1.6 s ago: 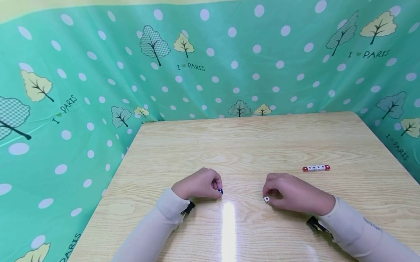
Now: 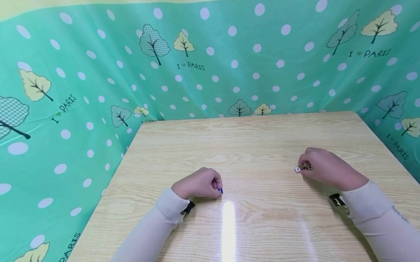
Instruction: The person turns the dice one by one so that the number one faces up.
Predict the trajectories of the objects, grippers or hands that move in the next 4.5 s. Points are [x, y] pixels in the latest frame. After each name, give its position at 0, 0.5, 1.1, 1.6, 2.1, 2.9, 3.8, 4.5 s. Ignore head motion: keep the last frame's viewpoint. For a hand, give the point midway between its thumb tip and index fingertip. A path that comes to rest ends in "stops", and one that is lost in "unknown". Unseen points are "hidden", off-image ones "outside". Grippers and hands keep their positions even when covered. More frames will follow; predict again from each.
right hand: [299, 173] [301, 173] [302, 173] [297, 172] [296, 172] [310, 169] [328, 171] [328, 171]

